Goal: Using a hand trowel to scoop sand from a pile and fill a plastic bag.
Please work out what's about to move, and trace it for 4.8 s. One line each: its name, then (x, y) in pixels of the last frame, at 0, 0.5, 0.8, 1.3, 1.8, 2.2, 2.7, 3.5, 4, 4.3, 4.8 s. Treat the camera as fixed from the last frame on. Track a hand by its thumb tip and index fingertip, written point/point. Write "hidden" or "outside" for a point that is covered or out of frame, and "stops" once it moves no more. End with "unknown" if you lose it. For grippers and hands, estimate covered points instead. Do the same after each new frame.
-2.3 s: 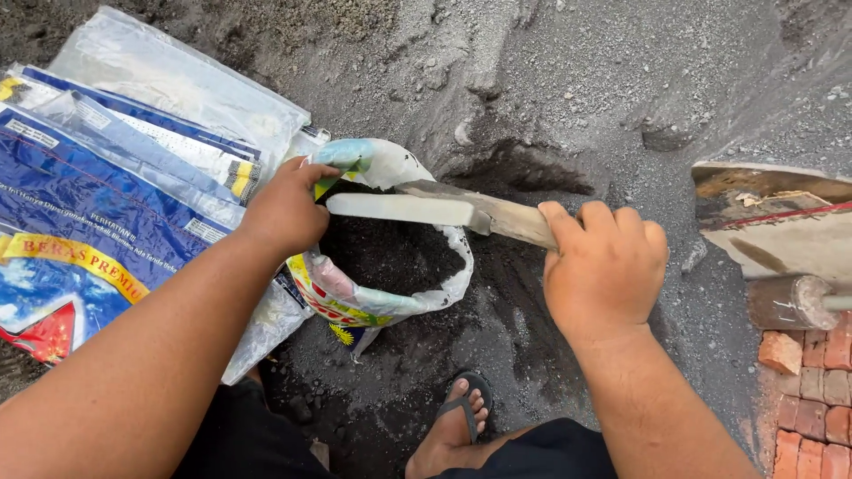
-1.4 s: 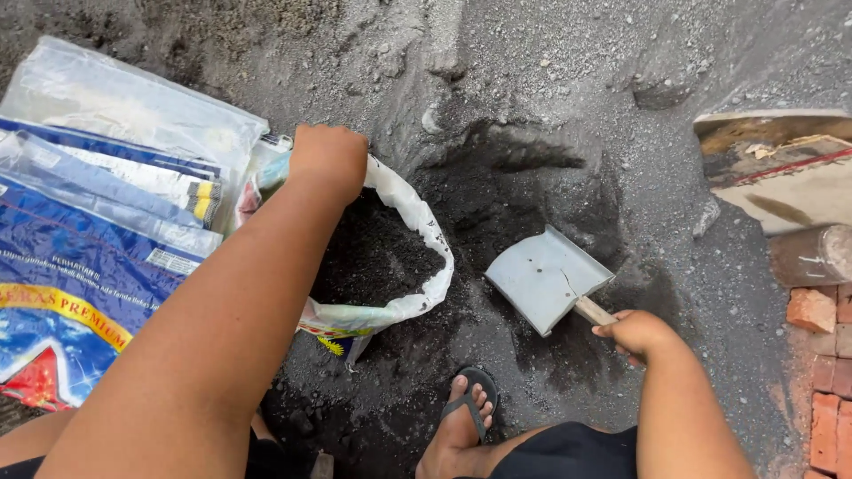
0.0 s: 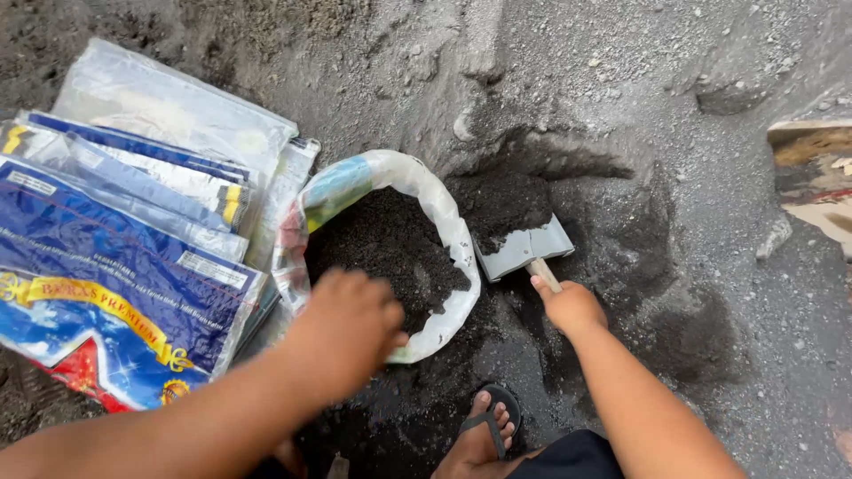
gray scoop trowel with wooden handle: (524, 243) (554, 223) (493, 226) (447, 218) (600, 206) (650, 328) (624, 312) (603, 261) (522, 233) (471, 220) (475, 209)
open plastic sack of sand: (375, 255) (383, 252) (361, 263) (369, 262) (381, 249) (391, 245) (389, 249) (392, 249) (381, 253) (382, 257) (383, 259)
left hand: (401, 340)/(381, 324) (300, 217)/(321, 194) (304, 227)/(321, 187) (307, 236)/(322, 185) (350, 252)/(350, 207) (351, 264)/(347, 211) (353, 270)/(349, 218) (341, 239)/(333, 191) (322, 241)/(331, 189) (313, 230)/(330, 184) (331, 201)/(324, 199)
right hand: (540, 279)/(554, 307) (593, 276)/(609, 286) (553, 286)/(587, 260) (550, 276)/(574, 239) (634, 289)/(666, 288) (678, 371)/(712, 391) (641, 347)/(669, 371) (621, 303)/(638, 328) (569, 292)/(600, 283) (549, 270)/(568, 228) (579, 280)/(581, 236)

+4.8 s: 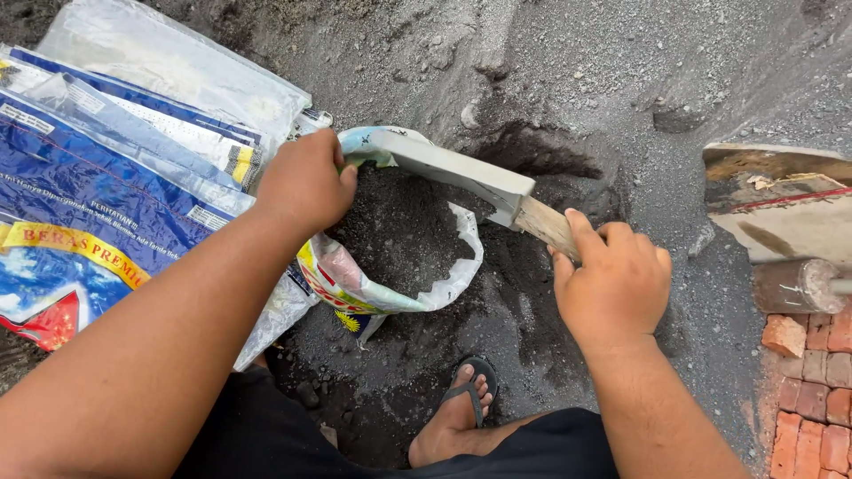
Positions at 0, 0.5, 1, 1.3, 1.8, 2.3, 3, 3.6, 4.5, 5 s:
gray scoop trowel with wooden handle: (479, 190) (570, 219) (600, 377) (598, 403) (534, 309) (530, 225) (506, 215) (455, 180) (627, 405) (620, 383)
open plastic sack of sand: (389, 233) (387, 228) (375, 231) (366, 227) (367, 229) (388, 225) (370, 231) (384, 230) stops
left hand: (346, 172)/(337, 170) (329, 143)/(326, 126) (334, 179)/(302, 180) (321, 174)/(290, 188) (316, 181)/(288, 176) (325, 191)/(313, 154) (323, 162)/(323, 142) (321, 158)/(314, 149) (346, 198)/(332, 153) (440, 303)/(443, 258)
right hand: (566, 258)/(571, 217) (602, 306)/(623, 281) (642, 417)/(656, 435) (641, 467)/(651, 457) (550, 346)/(557, 367) (564, 268)/(573, 290) (556, 256)/(585, 255) (547, 243)/(575, 205) (649, 429)/(659, 453) (631, 423)/(625, 456)

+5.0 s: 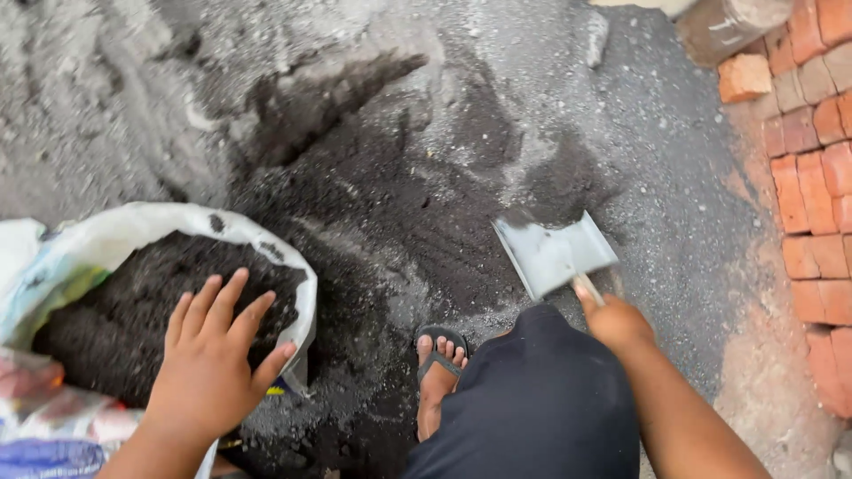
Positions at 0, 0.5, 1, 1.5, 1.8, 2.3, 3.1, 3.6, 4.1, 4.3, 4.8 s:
gray scoop trowel with wooden handle: (559, 253) (516, 175) (385, 174) (15, 347) (146, 225) (452, 264) (378, 212) (312, 193) (126, 250) (267, 143) (414, 225)
open plastic sack of sand: (160, 319) (160, 319) (160, 319) (196, 328) (177, 319) (181, 305) (162, 308) (178, 299) (173, 307) (164, 317) (177, 300)
left hand: (289, 348)/(263, 297) (297, 353)/(276, 307) (106, 366)/(31, 326) (81, 361)/(42, 307) (56, 354)/(35, 316) (31, 319)/(18, 315) (5, 325)/outside (3, 307)/(17, 299) outside/(13, 288) outside/(3, 297) (18, 331)/(26, 333)
right hand: (583, 289)/(596, 317) (536, 218)/(549, 240) (464, 201)/(486, 206) (289, 266)/(332, 226) (353, 222)/(399, 177) (501, 274)/(532, 295) (430, 240)/(454, 243) (409, 221)/(438, 218) (324, 253)/(350, 197) (398, 200)/(434, 162) (481, 227)/(510, 236)

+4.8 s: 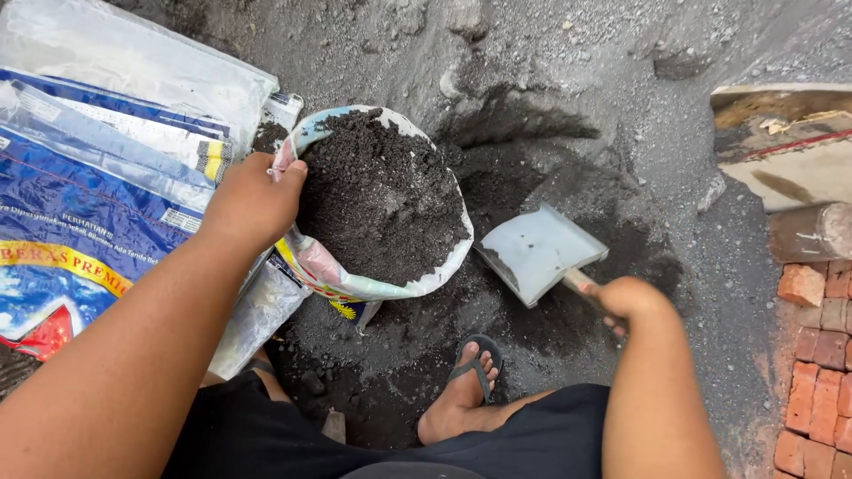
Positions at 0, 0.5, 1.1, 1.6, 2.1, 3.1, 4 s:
gray scoop trowel with wooden handle: (546, 258) (515, 223) (565, 223) stops
open plastic sack of sand: (375, 209) (369, 211) (368, 202) (383, 208) (382, 223) (387, 223) (382, 219)
left hand: (297, 166)/(274, 170) (279, 162)/(263, 168) (269, 141)/(273, 188) (305, 181)/(287, 192) (308, 135)/(292, 150) (311, 145)/(305, 136) (281, 155)/(283, 160)
right hand: (591, 290)/(607, 311) (537, 241)/(563, 247) (474, 189)/(443, 211) (467, 186)/(475, 211) (473, 194)/(491, 169) (470, 184)/(485, 180) (464, 250)/(476, 218)

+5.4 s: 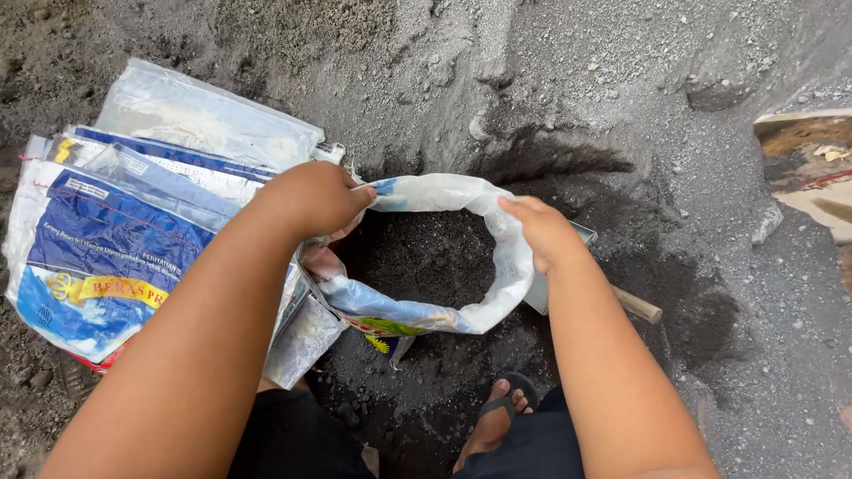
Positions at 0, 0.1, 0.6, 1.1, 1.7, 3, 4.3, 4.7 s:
open plastic sack of sand: (419, 258) (420, 259) (427, 243) (422, 246) (418, 236) (418, 254) (447, 250) (439, 251)
left hand: (370, 193)/(351, 204) (372, 204)/(352, 203) (358, 188)/(365, 148) (349, 185)/(354, 173) (376, 312)/(378, 301) (304, 246)/(277, 242) (396, 218)/(399, 214) (355, 185)/(384, 156)
right hand: (512, 205)/(515, 204) (511, 200)/(514, 207) (525, 203)/(548, 211) (515, 198)/(525, 209) (504, 246)/(519, 231) (544, 248)/(550, 258) (514, 220)/(558, 164) (530, 185)/(535, 181)

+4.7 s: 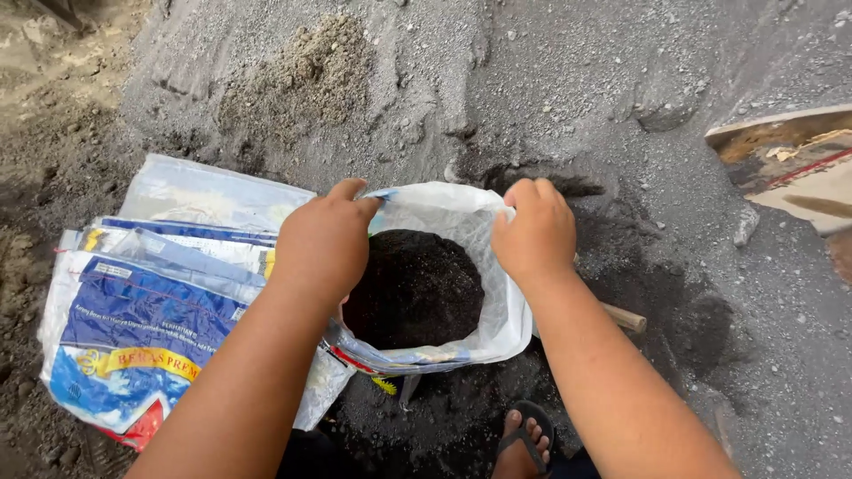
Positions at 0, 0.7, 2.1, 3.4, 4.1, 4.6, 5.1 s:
gray scoop trowel with wooden handle: (619, 315) (619, 315) (552, 387) (608, 264) (466, 269) (471, 264) (596, 270)
open plastic sack of sand: (426, 282) (429, 278) (413, 277) (410, 277) (390, 286) (396, 290) (403, 287)
left hand: (347, 231)/(371, 204) (359, 240)/(376, 216) (390, 323)/(384, 314) (341, 282)/(346, 239) (336, 275)/(331, 208) (343, 251)/(341, 218) (348, 237)/(331, 199)
right hand: (502, 216)/(507, 212) (557, 219)/(556, 210) (593, 424)/(625, 449) (686, 325)/(710, 376) (557, 311)/(597, 287) (585, 329)/(644, 325) (688, 352)/(680, 372)

